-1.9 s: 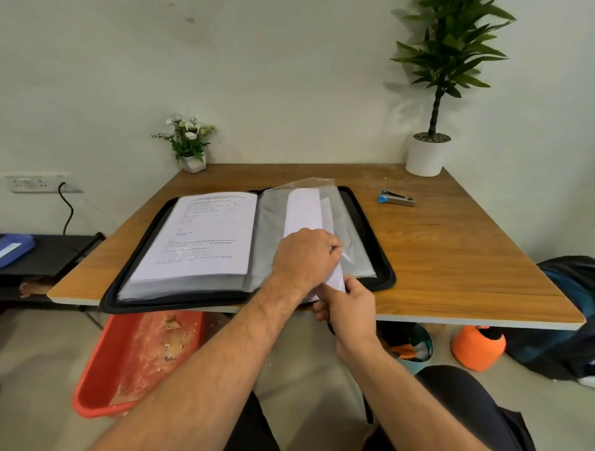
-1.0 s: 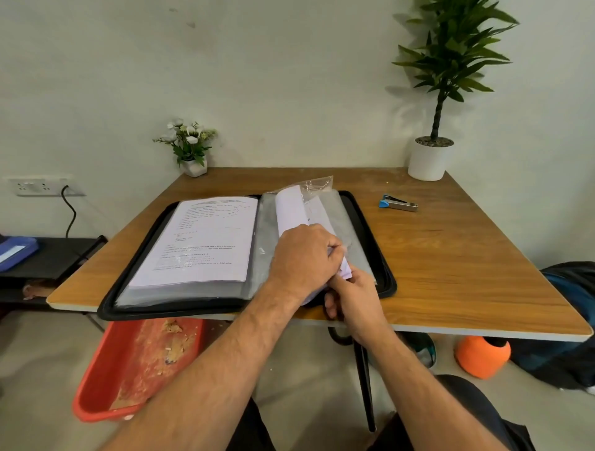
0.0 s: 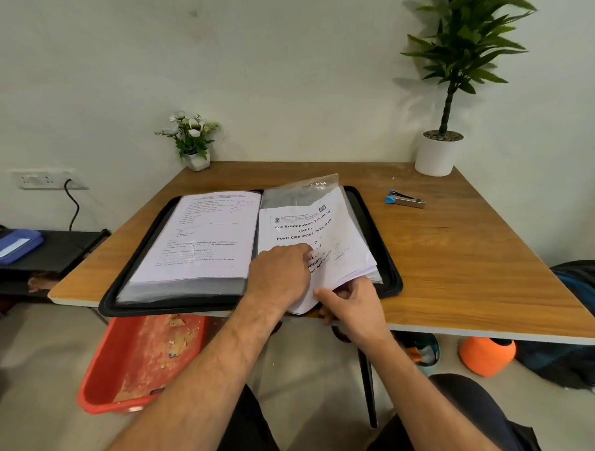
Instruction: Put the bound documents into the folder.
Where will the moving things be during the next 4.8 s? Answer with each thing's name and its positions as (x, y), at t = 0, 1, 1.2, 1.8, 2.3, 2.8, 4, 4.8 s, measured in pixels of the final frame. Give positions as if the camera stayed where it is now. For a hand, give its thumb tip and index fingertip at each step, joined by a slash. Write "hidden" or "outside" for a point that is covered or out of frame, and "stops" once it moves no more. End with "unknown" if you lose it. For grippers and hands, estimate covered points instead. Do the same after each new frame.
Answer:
stapled white printed documents: (313, 242) (309, 233) (307, 231) (308, 231) (306, 225) (307, 226) (307, 226) hidden
left hand: (307, 247)/(307, 250) (324, 256)/(328, 250) (318, 261)/(325, 254) (313, 275)/(315, 252) (314, 263)/(313, 250) (230, 258)/(227, 238) (158, 265)/(149, 265) (342, 236)/(322, 234)
right hand: (317, 289)/(318, 284) (324, 269)/(318, 282) (326, 266)/(316, 278) (352, 266)/(364, 246) (361, 258)/(363, 254) (366, 256)/(369, 253) (364, 259)/(361, 256) (352, 249)/(352, 244)

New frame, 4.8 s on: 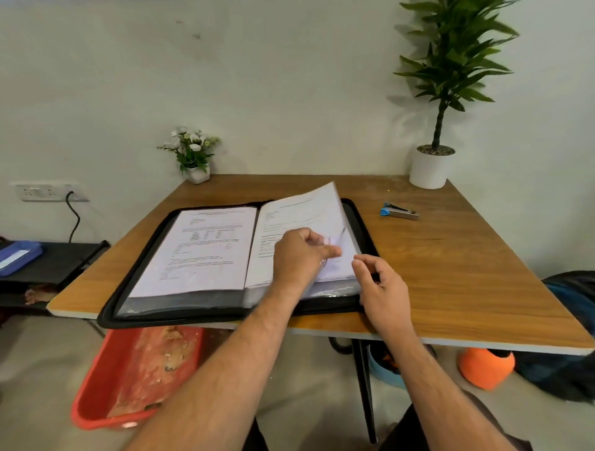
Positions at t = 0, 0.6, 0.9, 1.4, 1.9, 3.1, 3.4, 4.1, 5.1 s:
brown zippered folder with plastic sleeves: (250, 258) (262, 257) (264, 255) (258, 257) (267, 255) (259, 258) (266, 254) (258, 262) (322, 242)
left hand: (345, 249)/(326, 246) (332, 241)/(309, 254) (291, 204)/(292, 206) (333, 265)/(335, 262) (249, 264)/(188, 260) (327, 256)/(306, 238) (287, 258)/(287, 246) (180, 276)/(132, 267) (407, 233)/(386, 214)
right hand: (355, 261)/(355, 256) (361, 258)/(364, 241) (360, 267)/(362, 253) (363, 276)/(361, 263) (377, 288)/(367, 269) (368, 261)/(368, 260) (349, 268)/(352, 267) (296, 286)/(296, 284) (308, 303)/(307, 302)

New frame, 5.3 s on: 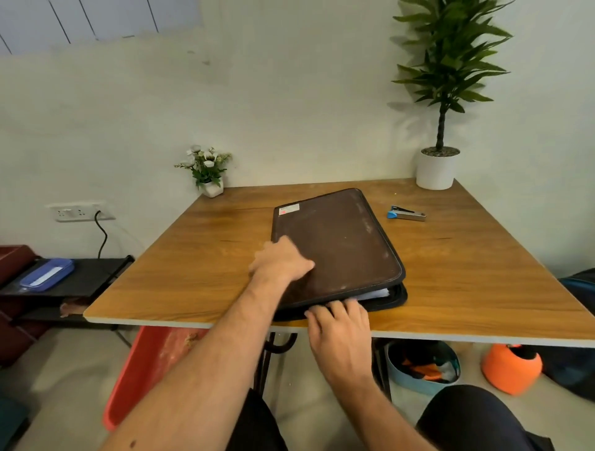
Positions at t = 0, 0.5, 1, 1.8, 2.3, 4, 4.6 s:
brown zippered folder with plastic sleeves: (335, 249) (329, 251) (327, 254) (308, 264) (317, 268) (315, 265) (312, 253)
left hand: (319, 261)/(291, 249) (293, 274)/(273, 287) (283, 275)/(276, 298) (313, 271)/(273, 254) (322, 259)/(277, 237) (312, 219)/(280, 210) (298, 247)/(270, 235)
right hand: (312, 315)/(315, 315) (274, 317)/(281, 327) (279, 312)/(287, 323) (393, 297)/(388, 304) (367, 230)/(363, 237) (276, 203)/(276, 207) (336, 239)/(344, 232)

